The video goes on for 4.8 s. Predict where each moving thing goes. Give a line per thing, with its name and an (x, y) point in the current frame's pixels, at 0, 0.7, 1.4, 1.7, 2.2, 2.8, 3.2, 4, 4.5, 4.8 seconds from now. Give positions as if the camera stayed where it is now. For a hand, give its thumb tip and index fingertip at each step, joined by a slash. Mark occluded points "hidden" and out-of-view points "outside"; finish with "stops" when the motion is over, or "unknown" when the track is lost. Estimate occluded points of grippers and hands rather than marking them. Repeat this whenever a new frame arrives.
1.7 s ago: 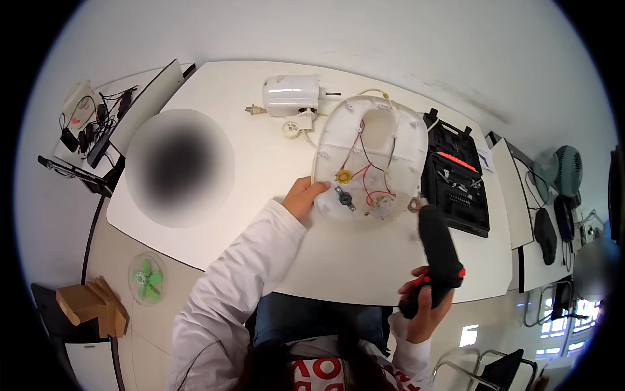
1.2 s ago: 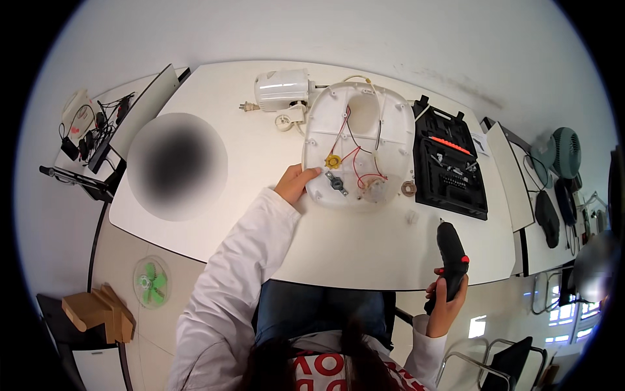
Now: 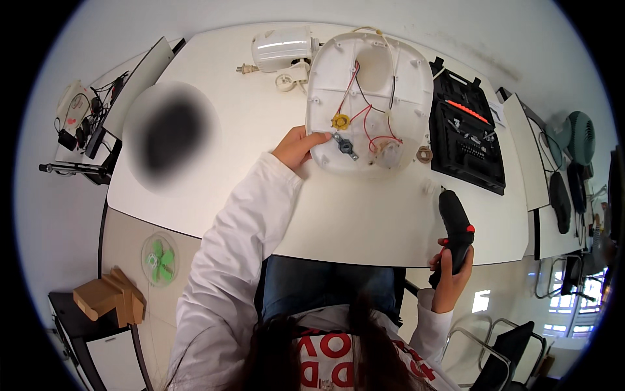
white plastic fan base: (369, 104) (369, 104) (370, 106) (370, 106) (369, 106) (369, 106) (350, 90) (346, 85) (370, 87) (372, 92)
black and red electric screwdriver: (456, 231) (454, 227) (457, 224) (454, 222) (455, 217) (458, 214) (451, 199) stops
yellow wired rotary switch: (341, 121) (341, 121) (338, 123) (338, 122) (337, 122) (335, 120) (316, 106) (312, 104) (346, 117) (350, 119)
left hand: (329, 135)/(333, 136) (330, 141)/(335, 132) (327, 147)/(331, 133) (326, 147)/(331, 133) (325, 147)/(331, 132) (325, 144)/(330, 129) (317, 135)/(317, 120) (319, 132)/(320, 120) (335, 142)/(338, 126) (336, 143)/(341, 127)
right hand: (446, 250)/(454, 238) (444, 249)/(454, 236) (445, 250)/(469, 230) (442, 247)/(469, 225) (442, 240)/(469, 219) (450, 236)/(476, 212) (434, 224)/(449, 199) (408, 202)/(417, 172) (360, 121)/(355, 106) (362, 116)/(362, 113)

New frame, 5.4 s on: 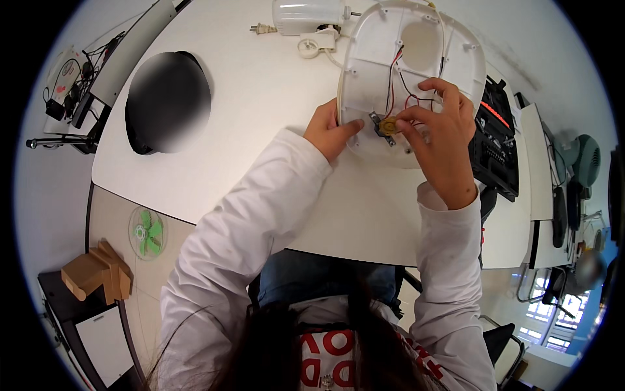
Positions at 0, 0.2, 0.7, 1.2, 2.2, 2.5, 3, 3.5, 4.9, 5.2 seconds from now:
left hand: (361, 125)/(366, 107) (361, 122)/(364, 106) (362, 120)/(363, 103) (363, 120)/(363, 103) (366, 125)/(365, 104) (382, 129)/(374, 103) (376, 128)/(366, 106) (371, 125)/(363, 107) (374, 126)/(370, 106) (372, 120)/(367, 106)
right hand: (403, 125)/(404, 121) (399, 126)/(398, 124) (401, 126)/(397, 123) (399, 126)/(394, 119) (393, 121)/(393, 120) (393, 122)/(393, 123) (387, 123)/(389, 122) (391, 121)/(389, 120) (393, 127)/(399, 122) (398, 126)/(401, 124)

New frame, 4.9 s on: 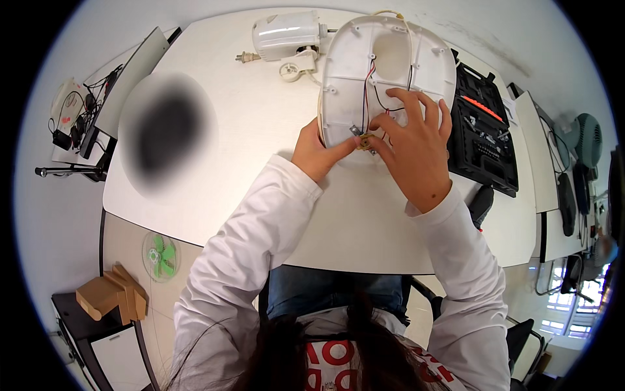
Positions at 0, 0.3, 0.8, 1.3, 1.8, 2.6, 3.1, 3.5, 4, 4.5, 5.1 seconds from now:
white plastic fan base: (387, 87) (388, 88) (388, 88) (390, 91) (388, 92) (390, 93) (388, 94) (389, 95) (388, 95) (385, 100) (385, 100)
left hand: (357, 140)/(353, 121) (354, 135)/(351, 121) (354, 136)/(352, 122) (357, 139)/(356, 128) (345, 131)/(352, 129) (345, 146)/(352, 133) (341, 144)/(349, 130) (367, 149)/(362, 128) stops

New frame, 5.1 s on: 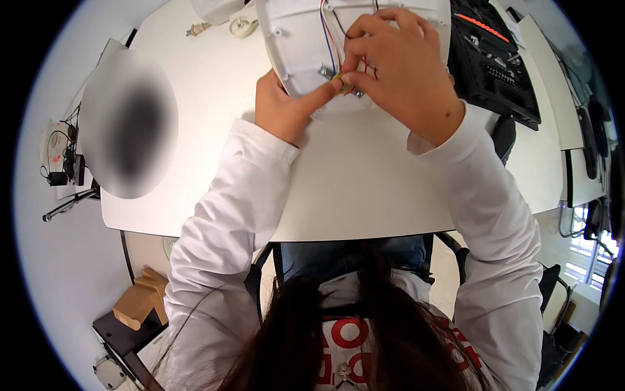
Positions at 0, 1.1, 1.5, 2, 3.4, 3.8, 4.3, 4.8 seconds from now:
white plastic fan base: (353, 24) (356, 23) (355, 23) (356, 22) (358, 22) (379, 15) (391, 10) (411, 18)
yellow wired rotary switch: (342, 84) (345, 83) (345, 83) (348, 78) (344, 63) (359, 52) (379, 39) (414, 34)
left hand: (339, 85)/(327, 69) (334, 86)/(327, 70) (333, 86)/(327, 69) (325, 77)/(322, 66) (316, 88)/(328, 71) (322, 89)/(334, 62) (365, 83)/(349, 48) (370, 55)/(377, 36)
right hand: (352, 73)/(357, 70) (370, 85)/(366, 69) (361, 100)/(362, 70) (359, 93)/(366, 72) (356, 97)/(359, 75) (369, 92)/(373, 69) (373, 81)/(383, 56) (399, 75)/(410, 52)

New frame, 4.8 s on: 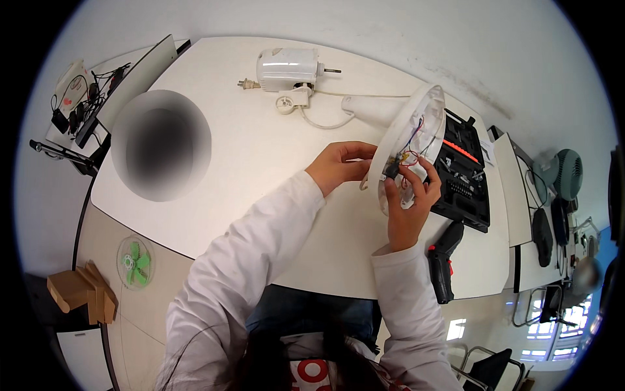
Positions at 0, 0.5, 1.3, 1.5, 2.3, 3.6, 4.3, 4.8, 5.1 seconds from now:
white plastic fan base: (406, 145) (406, 145) (399, 147) (393, 141) (374, 146) (371, 142) (376, 141) stops
black and red electric screwdriver: (442, 259) (442, 259) (442, 259) (442, 259) (442, 259) (443, 253) (416, 268) (374, 260) (379, 251)
yellow wired rotary switch: (404, 156) (404, 159) (392, 162) (378, 163) (351, 172) (342, 166) (348, 165) (349, 166) (349, 170)
left hand: (371, 165)/(379, 152) (370, 164)/(374, 153) (364, 166)/(370, 154) (350, 167)/(359, 154) (345, 192)/(346, 177) (330, 176)/(331, 167) (333, 173)/(336, 164) (334, 175)/(335, 166) (335, 179)/(336, 169)
right hand: (385, 183)/(398, 169) (386, 185)/(398, 170) (377, 203)/(390, 173) (371, 210)/(381, 175) (366, 214)/(370, 183) (429, 277)/(458, 246) (394, 296)/(422, 270) (360, 294)/(383, 260) (365, 290)/(387, 252)

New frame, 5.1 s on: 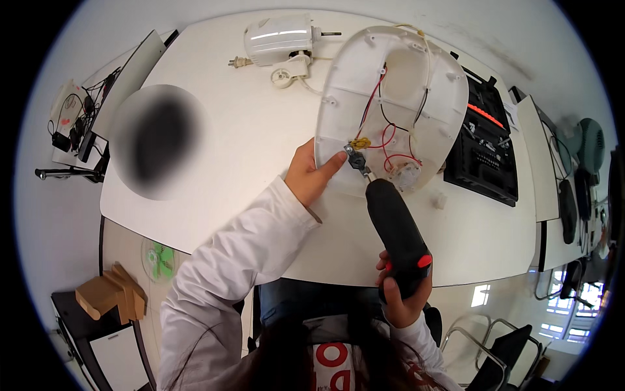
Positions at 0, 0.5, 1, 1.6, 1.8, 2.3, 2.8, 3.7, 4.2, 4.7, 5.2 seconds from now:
black and red electric screwdriver: (398, 235) (395, 217) (396, 213) (384, 205) (388, 201) (414, 200) (430, 209) (485, 216) (407, 238) (404, 226) (404, 225)
right hand: (383, 279)/(407, 236) (381, 259)/(404, 216) (376, 256)/(402, 214) (359, 251)/(398, 207) (366, 249)/(401, 202) (422, 236)/(414, 206) (441, 250)/(432, 214) (488, 257)/(477, 224) (400, 282)/(418, 235) (394, 271)/(415, 223) (394, 273)/(418, 225)

